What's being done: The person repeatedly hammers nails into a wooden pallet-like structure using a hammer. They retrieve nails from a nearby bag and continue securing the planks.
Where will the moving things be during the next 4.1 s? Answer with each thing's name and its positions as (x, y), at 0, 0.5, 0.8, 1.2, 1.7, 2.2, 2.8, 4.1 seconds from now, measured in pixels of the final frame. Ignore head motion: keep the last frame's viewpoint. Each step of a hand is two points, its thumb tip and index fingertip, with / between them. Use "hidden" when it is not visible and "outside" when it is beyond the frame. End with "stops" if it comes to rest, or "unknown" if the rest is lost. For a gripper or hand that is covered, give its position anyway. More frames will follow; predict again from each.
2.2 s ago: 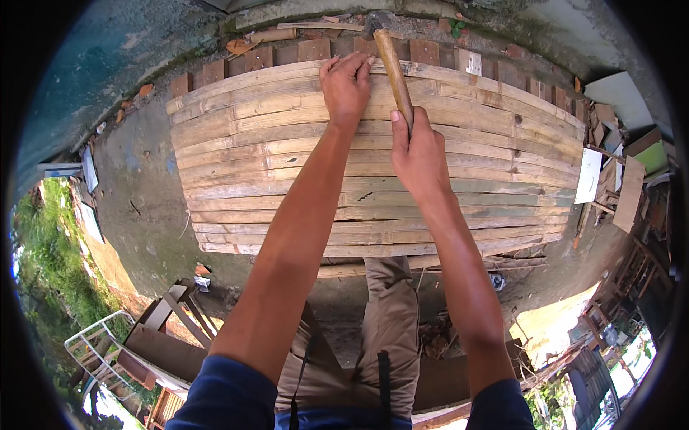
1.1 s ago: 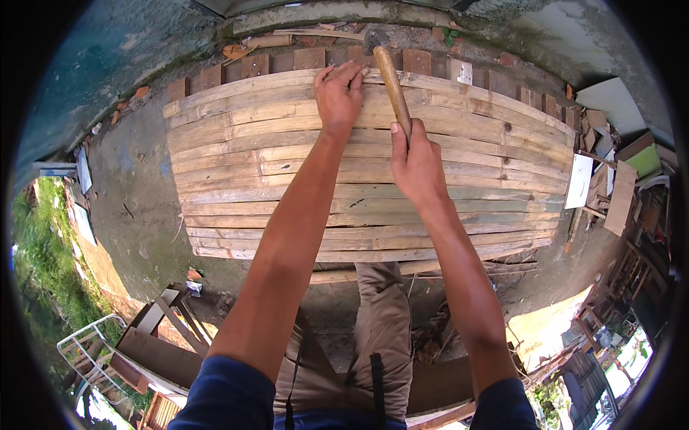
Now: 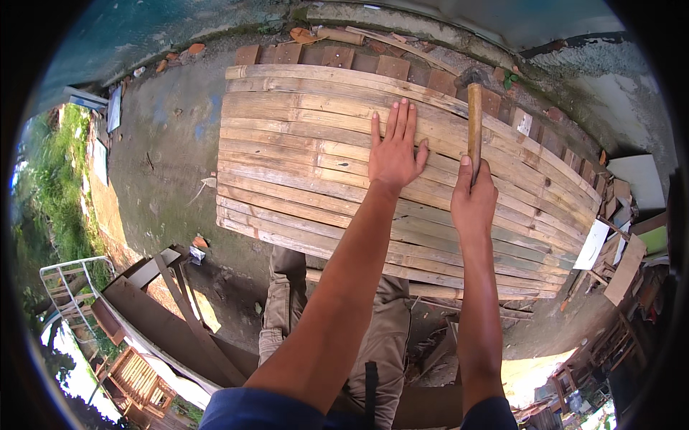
claw hammer with wooden handle: (475, 120) (489, 118) (487, 115) (472, 116) (462, 129) (483, 131) (464, 125) (447, 123)
right hand: (465, 157)/(467, 164) (470, 159)/(469, 166) (469, 159)/(469, 167) (459, 162)/(463, 168) (461, 164)/(462, 172) (462, 162)/(466, 167) (457, 159)/(461, 168) (446, 165)/(448, 176)

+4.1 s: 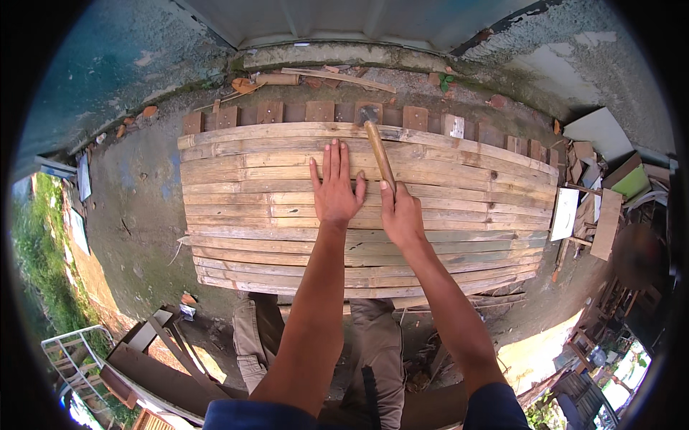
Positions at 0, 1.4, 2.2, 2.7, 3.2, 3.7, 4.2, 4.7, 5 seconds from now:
claw hammer with wooden handle: (379, 150) (399, 235) (399, 235) (399, 235) (399, 235) (399, 235) (399, 235) (399, 235) (398, 230)
small metal nail: hidden hidden hidden hidden hidden outside outside (354, 341) (352, 233)
left hand: (361, 174)/(342, 144) (362, 373)/(354, 368) outside outside outside outside outside (350, 340)/(355, 339) (351, 228)/(349, 233)
right hand: (386, 189)/(392, 198) (436, 405)/(438, 392) (454, 425)/(458, 422) (461, 413)/(468, 410) (460, 413)/(462, 411) outside/(474, 427) outside (391, 342)/(395, 330) (389, 260)/(409, 253)

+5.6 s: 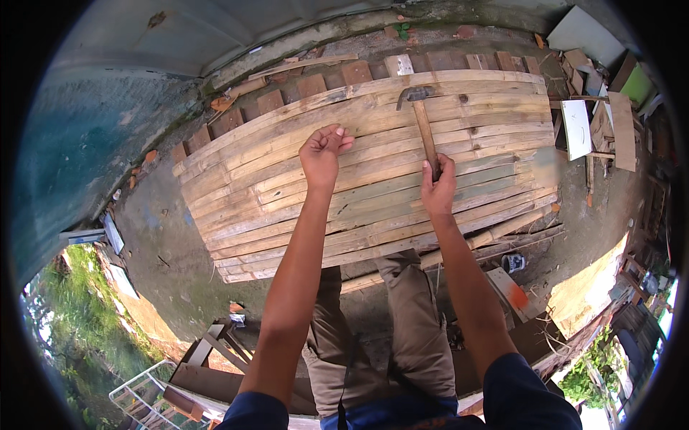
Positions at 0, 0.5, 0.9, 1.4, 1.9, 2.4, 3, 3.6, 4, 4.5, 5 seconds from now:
claw hammer with wooden handle: (425, 133) (453, 126) (454, 127) (454, 126) (410, 122) (393, 117) (391, 117) (406, 111) (388, 113) (396, 109) (399, 124)
small metal nail: (343, 131) (359, 82) (358, 82) (359, 82) (362, 87) (364, 88) (364, 88) hidden hidden hidden hidden
left hand: (339, 129)/(339, 127) (363, 82)/(358, 82) (360, 82)/(356, 84) (360, 82)/(356, 86) (365, 88)/(360, 87) (366, 88)/(360, 90) (365, 89)/(361, 89) (360, 115)/(338, 96) (355, 133)/(327, 114) stops
right hand: (424, 164)/(435, 156) (449, 151)/(439, 155) (451, 150)/(439, 154) (451, 150)/(440, 154) (411, 156)/(417, 150) (398, 150)/(406, 136) (397, 150)/(404, 136) (405, 147)/(411, 148) (393, 142)/(398, 148) (396, 143)/(400, 149) (395, 148)/(400, 153)

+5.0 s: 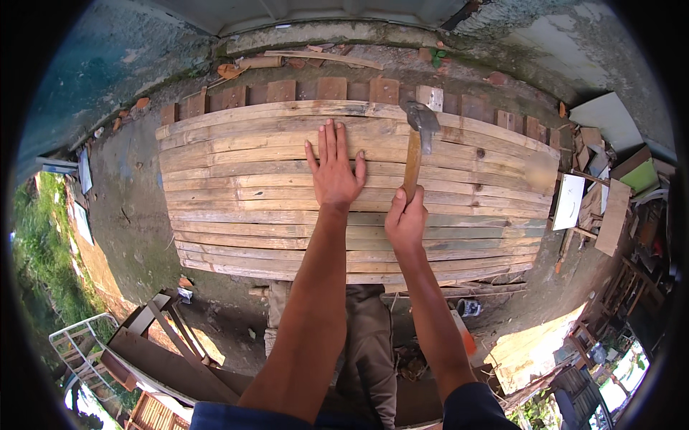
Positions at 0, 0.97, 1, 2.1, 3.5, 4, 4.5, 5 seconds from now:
claw hammer with wooden handle: (412, 161) (431, 188) (434, 200) (435, 255) stops
small metal nail: hidden hidden hidden hidden (453, 415) (477, 401) (483, 402) outside
left hand: (360, 153)/(338, 124) (352, 158)/(341, 130) (348, 162)/(340, 136) (482, 410)/(474, 405) outside/(441, 418) (460, 415)/(462, 402) (475, 402)/(472, 390) outside/(455, 425)
right hand: (399, 184)/(401, 189) (411, 216)/(417, 218) (414, 224)/(421, 223) outside (453, 417)/(455, 415) (466, 405)/(471, 402) (478, 406)/(481, 402) outside/(460, 428)

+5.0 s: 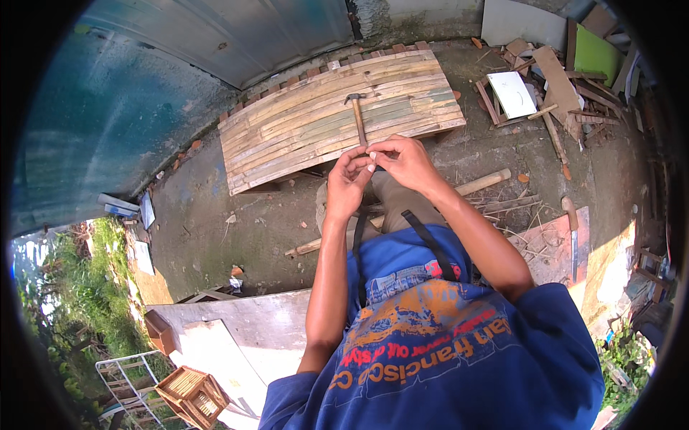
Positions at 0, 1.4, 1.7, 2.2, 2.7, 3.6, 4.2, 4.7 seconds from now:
claw hammer with wooden handle: (358, 121) (364, 116) (385, 93) (393, 85) (393, 85) (397, 83) (411, 81) (408, 80)
small metal nail: (370, 157) (349, 135) (351, 122) (359, 103) (366, 100) (379, 66) stops
left hand: (373, 165)/(366, 149) (346, 133)/(348, 135) (350, 121)/(351, 122) (357, 103)/(360, 101) (364, 100)/(366, 100) (379, 68)/(378, 65) (381, 61)/(381, 60) (379, 62)/(380, 61)
right hand: (375, 157)/(372, 150) (366, 139)/(376, 134) (390, 112)/(397, 110) (399, 102)/(407, 99) (397, 102)/(405, 99) (399, 103)/(408, 101) (408, 100)/(413, 102) (406, 99)/(411, 102)

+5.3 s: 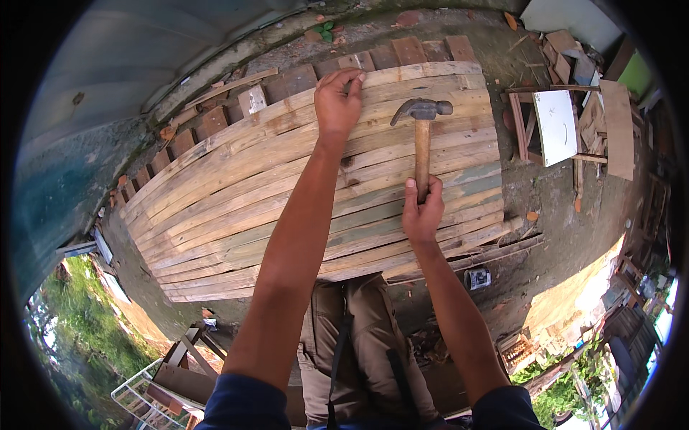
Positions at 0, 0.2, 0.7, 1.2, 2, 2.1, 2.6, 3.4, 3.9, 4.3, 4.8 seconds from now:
claw hammer with wooden handle: (422, 152) (422, 152) (386, 110) (385, 108) (413, 103) (421, 114) (385, 107) (425, 89) (460, 104) (454, 98) (377, 112)
left hand: (362, 77)/(360, 74) (363, 77)/(361, 74) (362, 81)/(362, 75) (361, 82)/(360, 76) (364, 112)/(352, 85) (353, 141)/(335, 110) (348, 154)/(329, 122) (344, 155)/(328, 123) unknown
right hand: (409, 181)/(418, 178) (411, 179)/(414, 177) (385, 146)/(385, 153) (388, 144)/(391, 152) (411, 144)/(403, 153) (411, 150)/(403, 158) (393, 144)/(392, 155) (419, 132)/(411, 147) (430, 146)/(412, 157) (418, 144)/(408, 155) (390, 146)/(393, 163)

